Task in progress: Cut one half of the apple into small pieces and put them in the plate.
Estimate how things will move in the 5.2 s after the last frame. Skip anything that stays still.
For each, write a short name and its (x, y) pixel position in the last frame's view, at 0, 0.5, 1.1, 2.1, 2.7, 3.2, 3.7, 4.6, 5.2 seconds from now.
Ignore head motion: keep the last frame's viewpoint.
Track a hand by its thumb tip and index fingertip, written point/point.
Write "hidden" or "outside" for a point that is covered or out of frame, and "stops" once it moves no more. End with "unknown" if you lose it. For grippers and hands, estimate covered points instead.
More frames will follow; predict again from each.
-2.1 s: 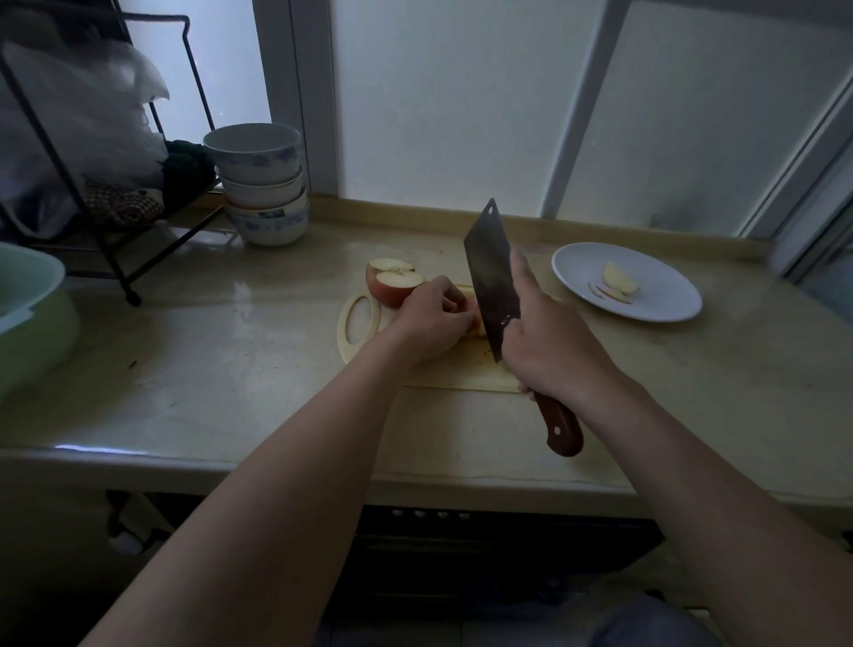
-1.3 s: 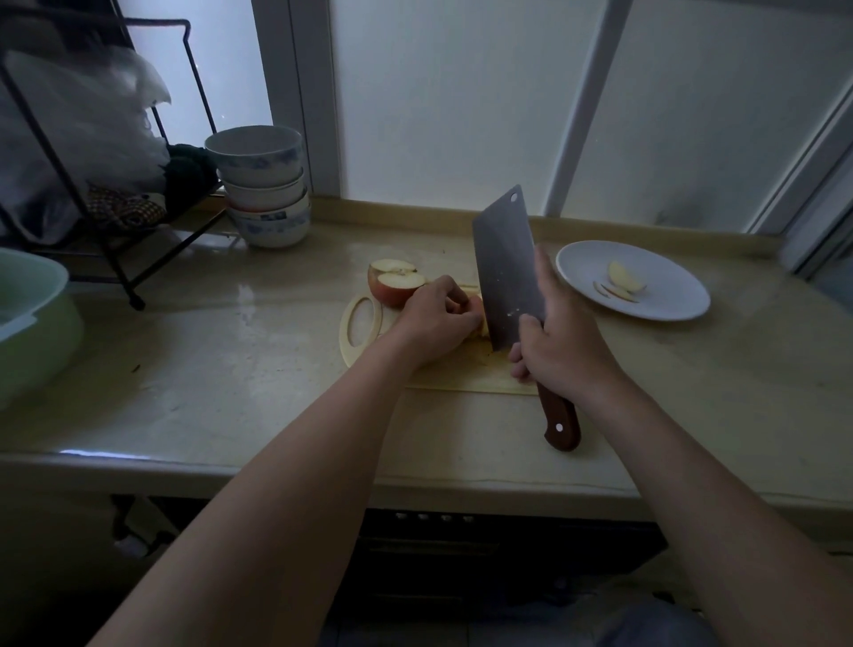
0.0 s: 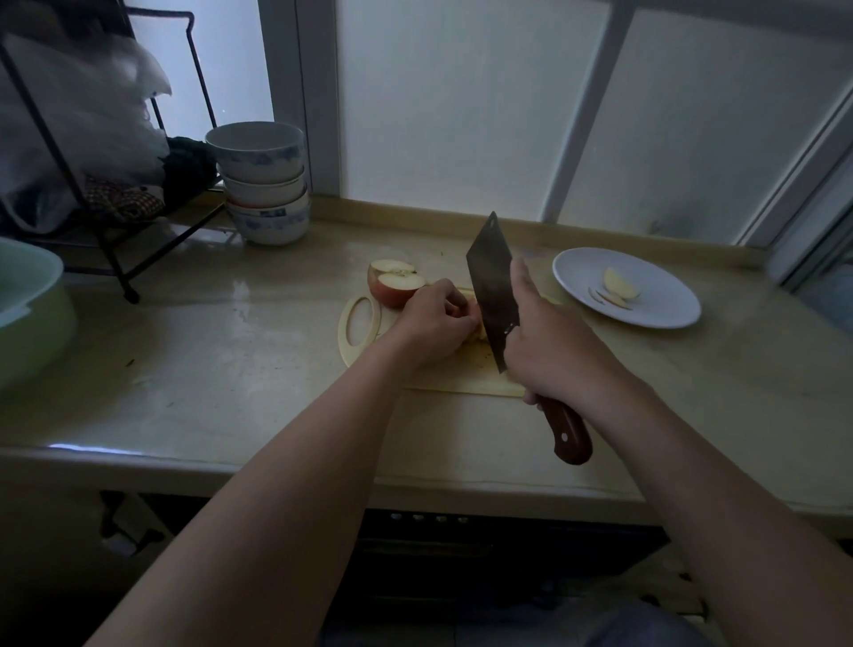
cleaver with wooden handle: (496, 297) (486, 297) (495, 319) (494, 281) (496, 311) (487, 304) (480, 301) (489, 278) (492, 303)
right hand: (518, 335)/(514, 247) (511, 331)/(500, 246) (526, 337)/(496, 263) (515, 311)/(515, 235) (519, 358)/(515, 260) (515, 342)/(504, 252) (510, 324)/(485, 250) (513, 310)/(510, 232) (518, 346)/(509, 251)

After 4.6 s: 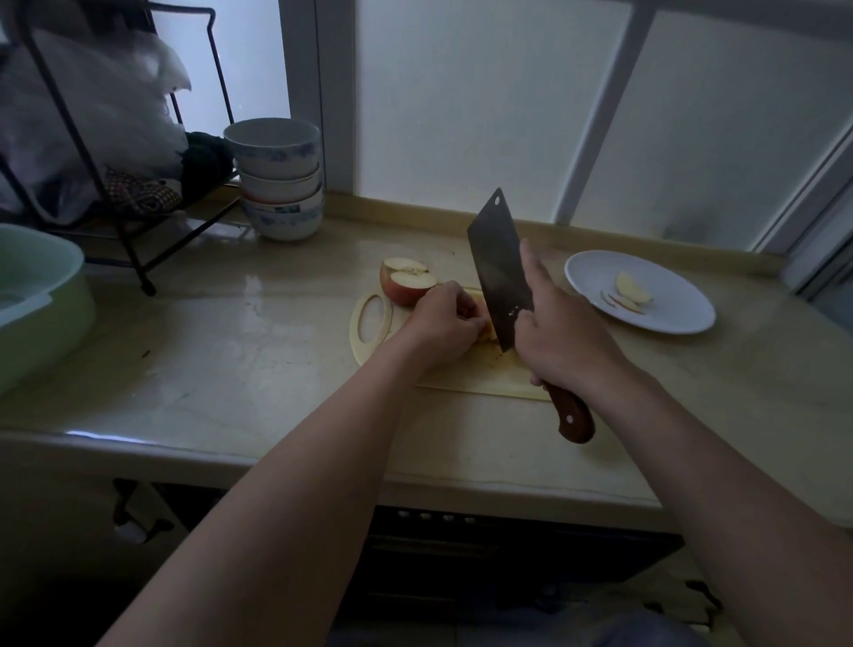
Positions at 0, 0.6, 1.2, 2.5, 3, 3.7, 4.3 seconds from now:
cleaver with wooden handle: (503, 279) (505, 304) (501, 310) (507, 288) (501, 292) (501, 318) (505, 317)
right hand: (526, 311)/(525, 233) (531, 347)/(524, 252) (530, 347)/(515, 257) (533, 319)/(527, 237) (528, 324)/(520, 242) (532, 356)/(512, 267) (536, 340)/(510, 259)

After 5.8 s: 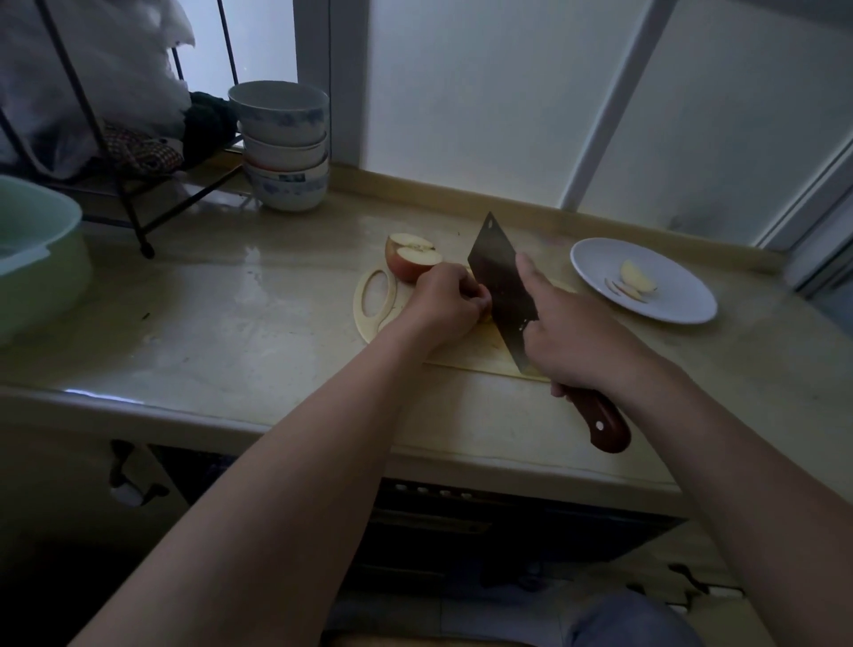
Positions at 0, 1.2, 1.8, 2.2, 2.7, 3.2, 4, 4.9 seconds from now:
cleaver with wooden handle: (507, 297) (513, 270) (506, 276) (519, 303) (507, 296) (496, 287) (520, 323) (537, 279)
right hand: (534, 325)/(517, 242) (541, 304)/(534, 220) (530, 311)/(526, 225) (546, 340)/(542, 251) (535, 329)/(520, 244) (530, 313)/(507, 234) (556, 346)/(531, 262) (567, 306)/(563, 222)

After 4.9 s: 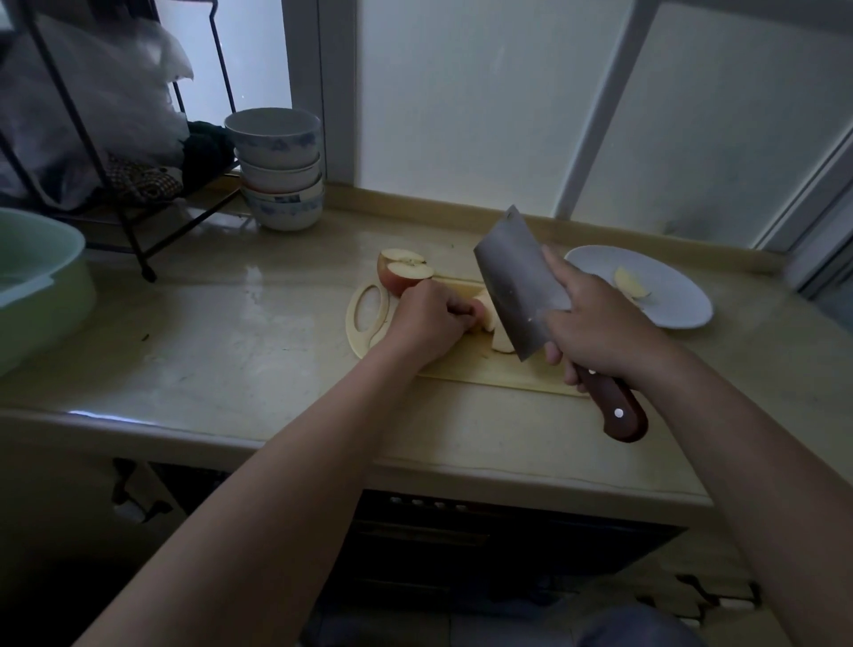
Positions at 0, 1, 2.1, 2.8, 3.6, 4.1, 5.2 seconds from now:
cleaver with wooden handle: (522, 289) (504, 300) (491, 304) (489, 274) (485, 288) (526, 268) (527, 272)
red apple half: (480, 315) (476, 316) (471, 316) (474, 315) (472, 317) (477, 322) (460, 314)
left hand: (472, 312)/(476, 306) (473, 314)/(480, 311) (473, 312)/(469, 318) (471, 312)/(473, 311) (472, 309)/(474, 312) (488, 319)/(472, 300) (472, 278)/(474, 295)
right hand: (552, 315)/(545, 233) (530, 326)/(516, 243) (521, 324)/(501, 248) (519, 301)/(503, 221) (516, 317)/(499, 238) (541, 298)/(553, 219) (542, 306)/(556, 227)

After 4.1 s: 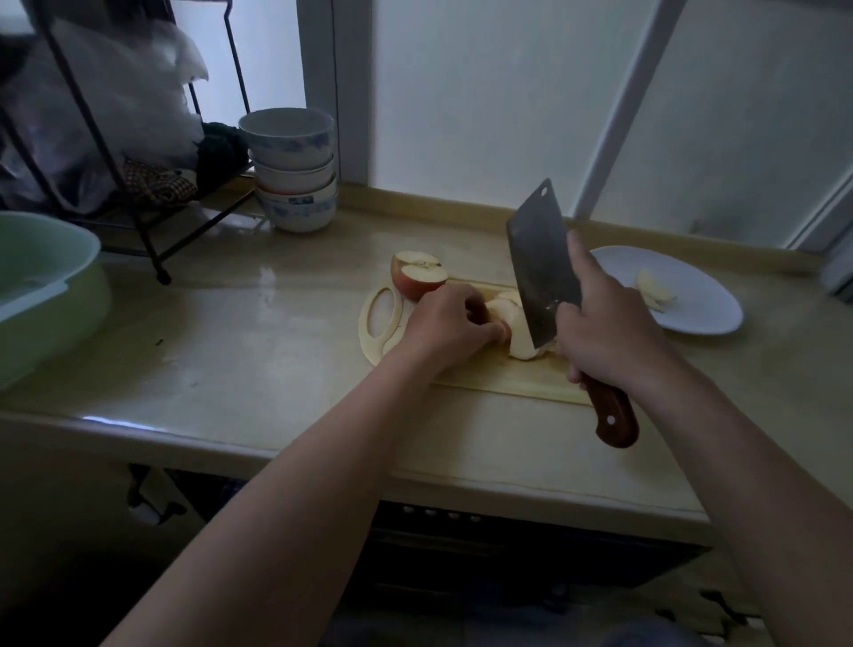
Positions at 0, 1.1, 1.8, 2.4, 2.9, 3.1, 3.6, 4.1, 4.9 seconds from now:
cleaver with wooden handle: (545, 272) (546, 276) (529, 281) (531, 286) (539, 285) (537, 282) (533, 273) (531, 272) (530, 296)
red apple half: (493, 327) (475, 319) (469, 328) (479, 327) (490, 328) stops
left hand: (505, 324)/(487, 304) (488, 282)/(490, 299) (483, 309)/(482, 303) (483, 313)/(491, 304) (488, 331)/(491, 316) (482, 330)/(487, 317) (481, 324)/(490, 316) stops
right hand: (561, 304)/(575, 221) (562, 313)/(578, 230) (549, 318)/(557, 237) (549, 323)/(557, 241) (556, 320)/(569, 239) (554, 319)/(570, 238) (553, 313)/(562, 230) (552, 310)/(559, 227) (558, 329)/(550, 244)

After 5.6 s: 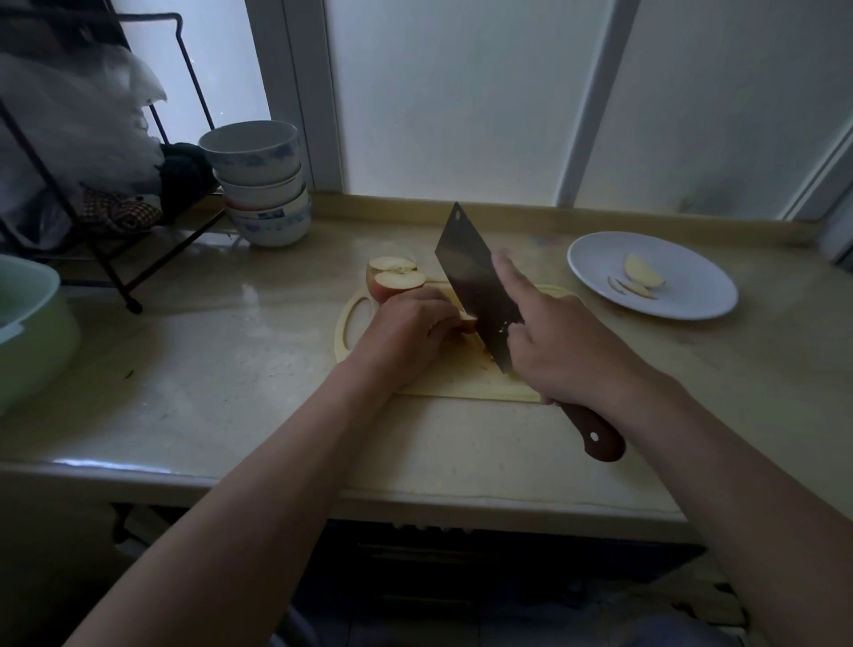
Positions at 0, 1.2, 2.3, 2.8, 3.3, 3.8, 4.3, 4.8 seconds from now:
cleaver with wooden handle: (482, 291) (468, 299) (478, 277) (481, 264) (472, 264) (474, 272) (478, 294) (477, 297)
right hand: (514, 320)/(494, 240) (495, 338)/(476, 248) (510, 312)/(493, 224) (509, 301)/(498, 211) (501, 293)/(490, 207) (508, 302)/(483, 211) (512, 321)/(476, 228) (511, 321)/(471, 232)

